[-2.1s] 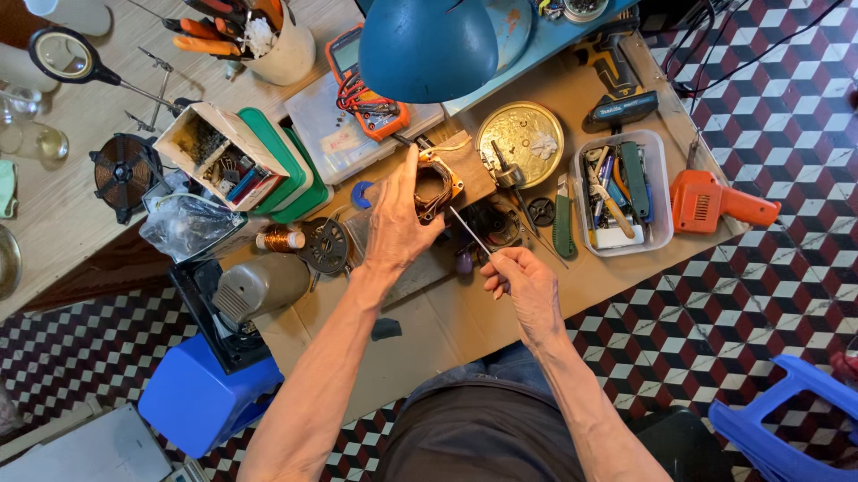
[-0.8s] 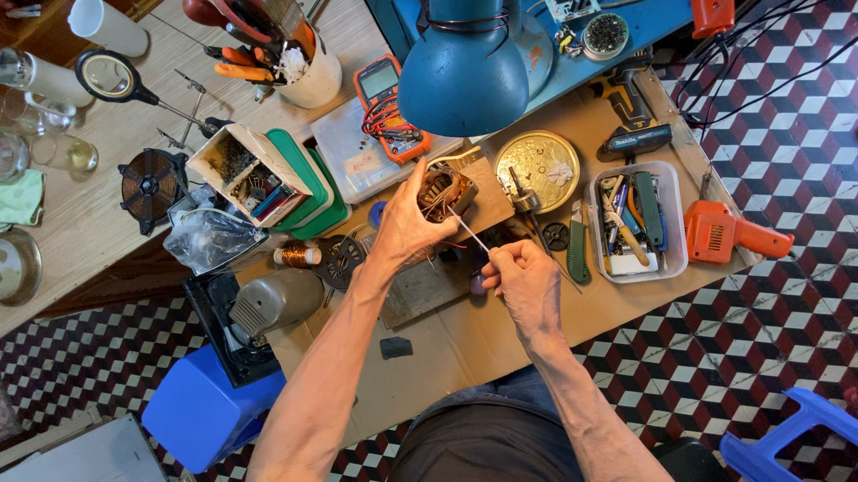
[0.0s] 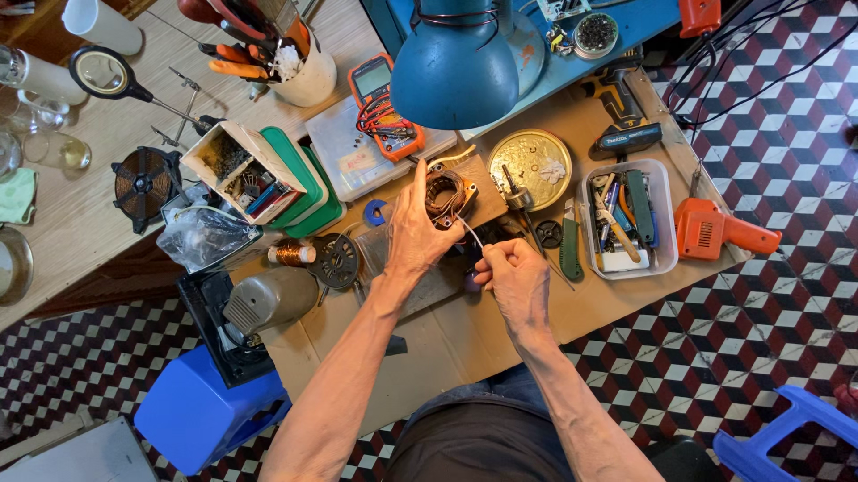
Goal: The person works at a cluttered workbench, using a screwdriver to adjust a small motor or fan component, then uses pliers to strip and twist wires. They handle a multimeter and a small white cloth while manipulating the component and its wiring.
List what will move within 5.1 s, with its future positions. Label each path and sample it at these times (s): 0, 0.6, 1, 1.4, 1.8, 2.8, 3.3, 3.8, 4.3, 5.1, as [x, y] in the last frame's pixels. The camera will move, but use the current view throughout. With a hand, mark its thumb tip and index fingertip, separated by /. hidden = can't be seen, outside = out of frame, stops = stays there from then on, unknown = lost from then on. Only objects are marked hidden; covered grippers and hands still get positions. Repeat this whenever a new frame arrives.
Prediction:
thin white insulating sleeve: [471, 232] [474, 238] [490, 224] [476, 238] [481, 221] [449, 195] [450, 204] [462, 228] hidden hidden
left hand: [456, 223]/[417, 160] [460, 227]/[422, 163] [465, 229]/[425, 165] [465, 227]/[421, 165] [453, 218]/[411, 158] [448, 204]/[419, 162] [449, 212]/[411, 166] [455, 238]/[410, 178] [453, 205]/[448, 203] [452, 225]/[455, 210]
right hand: [489, 248]/[487, 256] [490, 255]/[485, 260] [489, 242]/[480, 244] [488, 253]/[477, 262] [497, 239]/[483, 247] [462, 202]/[457, 224] [455, 210]/[455, 233] [471, 241]/[467, 242] [469, 229]/[467, 229] [478, 222]/[468, 215]

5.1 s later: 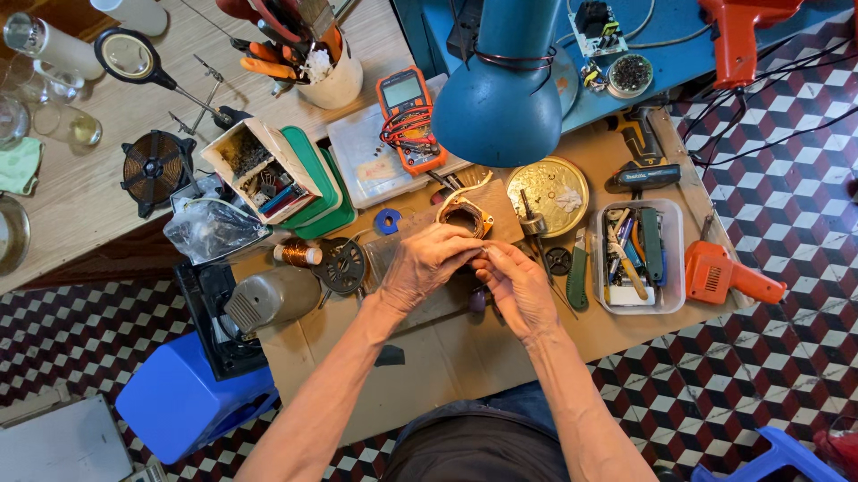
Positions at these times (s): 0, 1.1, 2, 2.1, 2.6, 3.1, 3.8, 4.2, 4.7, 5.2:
copper-wound motor stator: [463, 218] [471, 221] [468, 216] [469, 217] [470, 218] [473, 219] stops
right hand: [496, 252]/[486, 242] [500, 251]/[493, 246] [488, 246]/[483, 246] [487, 245]/[484, 247] [487, 248]/[482, 249] [494, 253]/[494, 258] [491, 247]/[494, 251] [500, 261]/[501, 272] [495, 238]/[495, 248] [511, 242]/[508, 255]

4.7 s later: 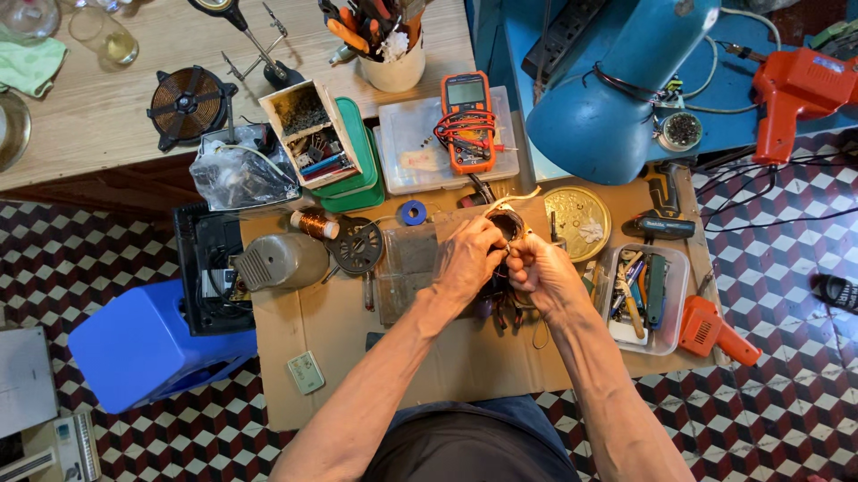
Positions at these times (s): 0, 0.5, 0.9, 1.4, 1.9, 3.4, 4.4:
copper-wound motor stator: [503, 225] [503, 224] [501, 222] [495, 226] [496, 228] [495, 213] [486, 219]
left hand: [502, 253]/[499, 243] [507, 252]/[500, 237] [504, 247]/[499, 238] [499, 246]/[494, 228] [495, 244]/[494, 228] [511, 241]/[500, 235] [518, 339]/[511, 329]
right hand: [519, 240]/[517, 250] [532, 248]/[525, 260] [513, 252]/[509, 264] [511, 252]/[507, 264] [507, 252]/[508, 267] [604, 340]/[595, 354] [641, 295]/[640, 296]

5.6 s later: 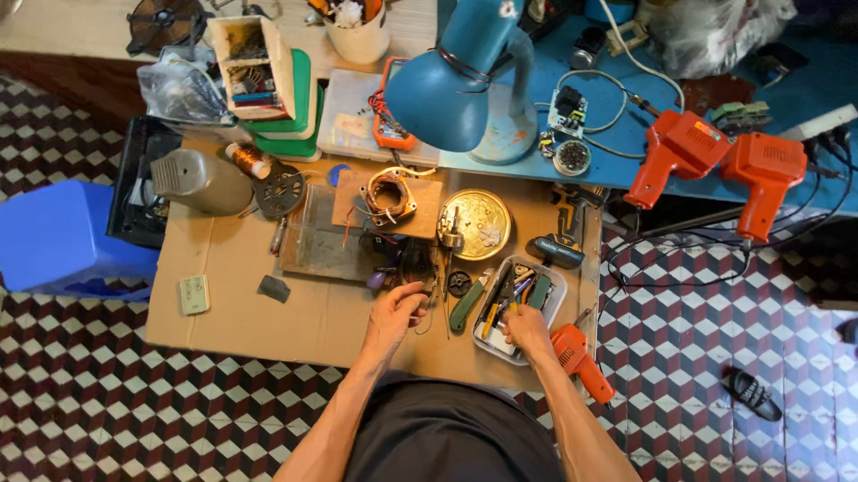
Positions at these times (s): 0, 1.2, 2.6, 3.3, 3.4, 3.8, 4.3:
slim yellow-handled tool: [511, 311] [518, 316] [543, 293] [559, 303] [557, 301] [521, 272] hidden
left hand: [419, 297]/[424, 287] [404, 328]/[403, 320] [418, 322]/[417, 317] [453, 337]/[453, 330] [450, 340]/[451, 331] [432, 332]/[435, 324] [399, 341]/[400, 335]
right hand: [509, 312]/[510, 323] [527, 329]/[523, 330] [530, 298]/[535, 306] [556, 297]/[551, 312] [551, 291]/[549, 312] [508, 284]/[513, 278] [496, 224]/[502, 220]

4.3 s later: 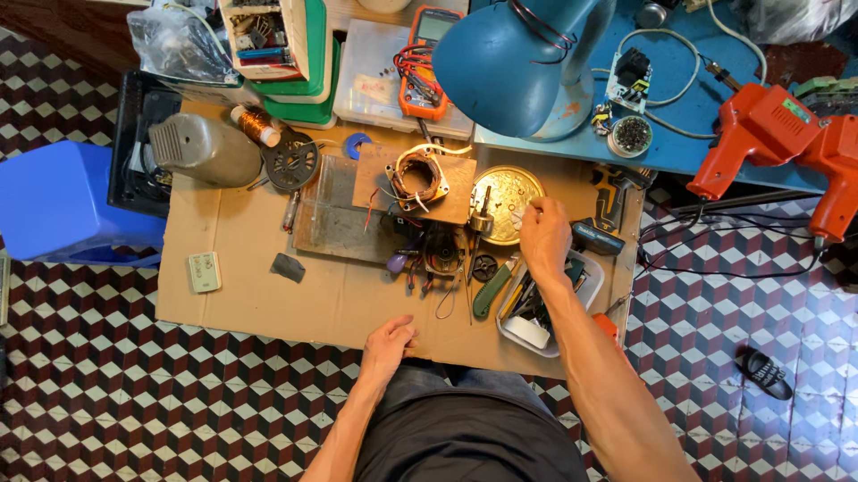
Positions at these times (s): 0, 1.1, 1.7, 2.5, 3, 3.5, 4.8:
orange-handled pliers: hidden [466, 233] [466, 233] [466, 233] [478, 241] [496, 253] [469, 318]
round gold tin lid: [507, 205] [508, 206] [506, 204] [551, 184] stops
metal rotor with shaft: [480, 224] [496, 217] [494, 216] [528, 213] stops
left hand: [410, 327]/[410, 317] [488, 255]/[472, 245] [493, 229]/[488, 218] [494, 257]/[480, 241] [441, 297]/[439, 283] [462, 250]/[463, 232] [472, 280]/[469, 269]
right hand: [526, 208]/[533, 203] [550, 181]/[542, 173] [549, 177]/[543, 181] [595, 171]/[599, 156] [479, 215]/[481, 212] [496, 256]/[499, 250] [464, 293]/[463, 307]

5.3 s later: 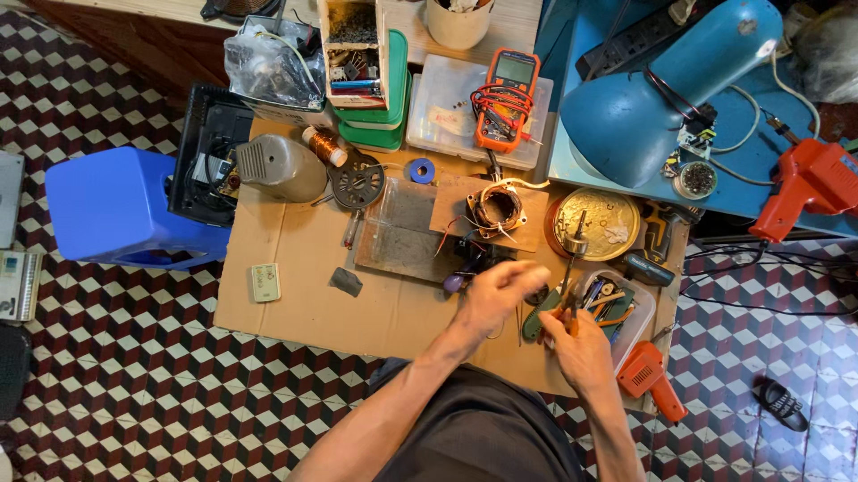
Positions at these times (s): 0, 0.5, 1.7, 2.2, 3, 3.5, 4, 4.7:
orange-handled pliers: [564, 311] [543, 262] [524, 244] [523, 240] [530, 284] hidden hidden hidden
left hand: [542, 274]/[539, 265] [503, 238]/[503, 237] [498, 239]/[498, 243] [499, 238]/[498, 242] [479, 273]/[479, 274] [410, 262]/[408, 255] [452, 229]/[453, 209] [457, 243]/[463, 249]
right hand: [547, 311]/[551, 320] [536, 272]/[557, 261] [522, 253]/[533, 269] [520, 249]/[532, 265] [525, 289]/[546, 295] [533, 250]/[547, 253] [533, 324]/[561, 313] [462, 294]/[446, 291]

